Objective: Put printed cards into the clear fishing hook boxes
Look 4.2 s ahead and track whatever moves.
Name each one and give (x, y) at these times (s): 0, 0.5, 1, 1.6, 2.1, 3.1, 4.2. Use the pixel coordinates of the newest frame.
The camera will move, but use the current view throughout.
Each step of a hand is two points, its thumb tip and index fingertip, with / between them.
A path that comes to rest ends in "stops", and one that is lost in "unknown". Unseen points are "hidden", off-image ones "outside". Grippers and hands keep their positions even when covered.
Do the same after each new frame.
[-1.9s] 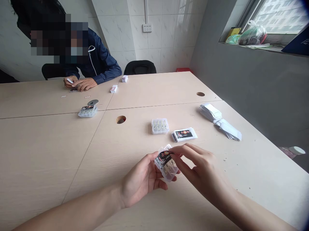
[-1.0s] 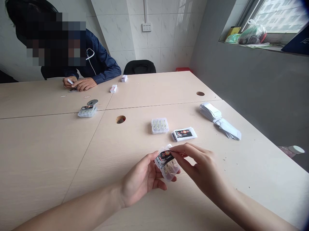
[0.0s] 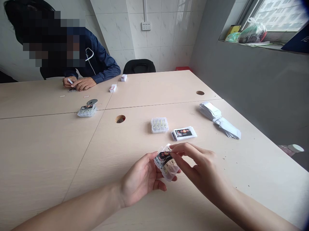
right hand: (177, 155)/(172, 154) (176, 152)/(176, 156) (176, 152)/(175, 155) (178, 152)/(176, 156) (177, 151)/(175, 156) (179, 155)/(179, 160) (178, 153)/(178, 157)

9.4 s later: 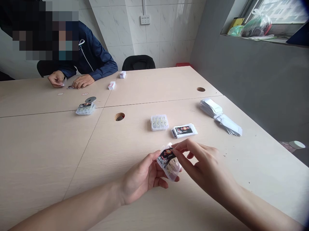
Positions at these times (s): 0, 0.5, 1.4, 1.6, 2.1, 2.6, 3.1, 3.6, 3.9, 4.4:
left hand: (160, 150)/(179, 162) (159, 149)/(177, 162) (160, 148)/(178, 155) (160, 148)/(178, 156) (160, 148)/(178, 155) (160, 147)/(179, 157) (159, 148)/(179, 156) (160, 149)/(178, 159) (160, 149)/(178, 160) (161, 149)/(178, 157)

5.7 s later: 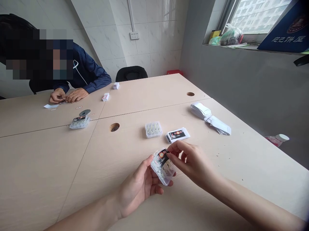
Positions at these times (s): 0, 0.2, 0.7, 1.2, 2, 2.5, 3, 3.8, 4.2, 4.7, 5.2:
right hand: (172, 155)/(170, 157) (172, 155)/(169, 156) (171, 155)/(168, 156) (171, 156)/(168, 156) (171, 155)/(168, 156) (170, 154)/(168, 155) (169, 155)/(167, 151) (171, 155)/(169, 155) (172, 154)/(172, 159) (172, 154)/(170, 157) (171, 153)/(169, 156)

